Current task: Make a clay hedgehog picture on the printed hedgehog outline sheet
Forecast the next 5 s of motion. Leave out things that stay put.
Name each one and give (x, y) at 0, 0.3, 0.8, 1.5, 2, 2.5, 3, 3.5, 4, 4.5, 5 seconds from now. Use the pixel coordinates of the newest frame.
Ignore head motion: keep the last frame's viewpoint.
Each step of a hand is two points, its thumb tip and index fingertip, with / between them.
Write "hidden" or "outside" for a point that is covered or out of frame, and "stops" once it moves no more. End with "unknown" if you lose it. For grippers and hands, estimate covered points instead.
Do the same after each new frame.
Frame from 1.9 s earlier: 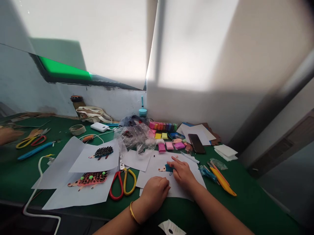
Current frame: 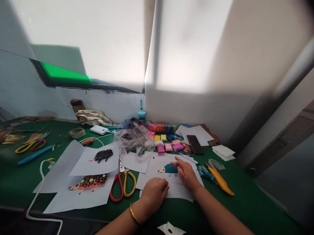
small peach clay strip: hidden hidden hidden hidden hidden hidden (169, 178) (171, 183) (172, 184) (172, 186) (167, 182)
tiny peach clay ball: hidden hidden hidden hidden hidden hidden hidden hidden hidden (173, 188) (185, 169)
left hand: (167, 187)/(167, 187) (167, 187)/(167, 188) (167, 186)/(168, 187) (167, 186)/(167, 188) (168, 187)/(167, 188) (167, 181)/(168, 183) (172, 181)/(171, 181) (172, 181)/(173, 188) (174, 183)/(173, 188) (174, 185)/(172, 191) (168, 177)/(169, 181)
right hand: (178, 168)/(173, 169) (178, 168)/(173, 168) (181, 166)/(175, 165) (185, 170)/(180, 171) (181, 173)/(176, 174) (177, 175)/(171, 173) (171, 185)/(168, 179) (171, 185)/(170, 186) (173, 187)/(170, 189) (174, 189)/(172, 191) (186, 170)/(185, 172)

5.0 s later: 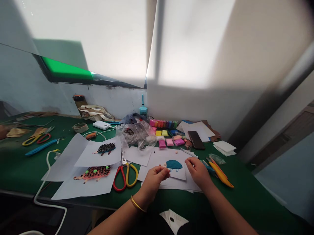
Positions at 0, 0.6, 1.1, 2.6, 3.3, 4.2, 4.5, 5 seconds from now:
small peach clay strip: (168, 173) (172, 174) (173, 175) stops
left hand: (169, 168)/(169, 172) (173, 172)/(173, 177) (174, 173)/(174, 178) stops
right hand: (186, 162)/(185, 165) (174, 176)/(171, 174) (174, 177)/(171, 176) (174, 176)/(172, 175) (175, 175)/(172, 175) (176, 177)/(172, 176) stops

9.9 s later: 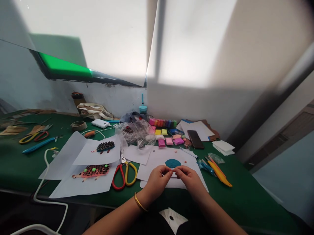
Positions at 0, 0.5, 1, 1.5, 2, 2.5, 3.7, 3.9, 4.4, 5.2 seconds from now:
left hand: (172, 171)/(173, 174) (170, 173)/(172, 170) (170, 181)/(170, 182) (170, 180)/(170, 182) (169, 181)/(169, 183) (170, 181)/(170, 183) (171, 182)/(173, 171) (171, 182)/(173, 171) (171, 184)/(173, 173) (172, 183)/(174, 171)
right hand: (175, 169)/(173, 172) (176, 168)/(175, 170) (177, 167)/(175, 169) (175, 169)/(175, 174) (176, 170)/(175, 174) (175, 170)/(174, 172) (177, 167)/(175, 169) (178, 174)/(172, 171) stops

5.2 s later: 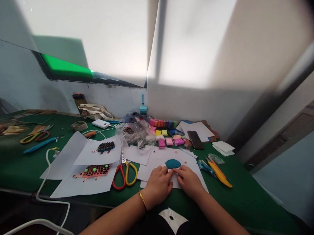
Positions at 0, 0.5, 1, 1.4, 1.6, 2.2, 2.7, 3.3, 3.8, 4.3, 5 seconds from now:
left hand: (172, 184)/(174, 171) (171, 182)/(172, 173) (172, 182)/(171, 174) (170, 180)/(170, 176) (169, 177)/(169, 178) (172, 180)/(174, 173) (172, 181)/(173, 173) (172, 180)/(174, 172) (169, 176)/(171, 176) (169, 176)/(169, 178) (170, 178)/(174, 172)

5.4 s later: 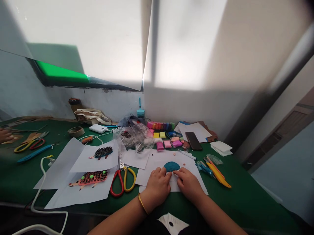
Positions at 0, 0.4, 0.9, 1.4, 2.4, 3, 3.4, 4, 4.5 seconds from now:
left hand: (169, 183)/(172, 174) (168, 182)/(173, 174) (165, 181)/(167, 181) (167, 182)/(171, 174) (165, 182)/(168, 180) (165, 181)/(168, 179) (167, 182)/(172, 175) (167, 180)/(173, 173) (166, 179)/(170, 177)
right hand: (179, 177)/(172, 172) (179, 177)/(172, 171) (178, 180)/(170, 175) (179, 181)/(170, 176) (177, 181)/(170, 176) (178, 179)/(170, 172) (178, 179)/(170, 172) (182, 172)/(176, 166) (186, 164)/(183, 162)

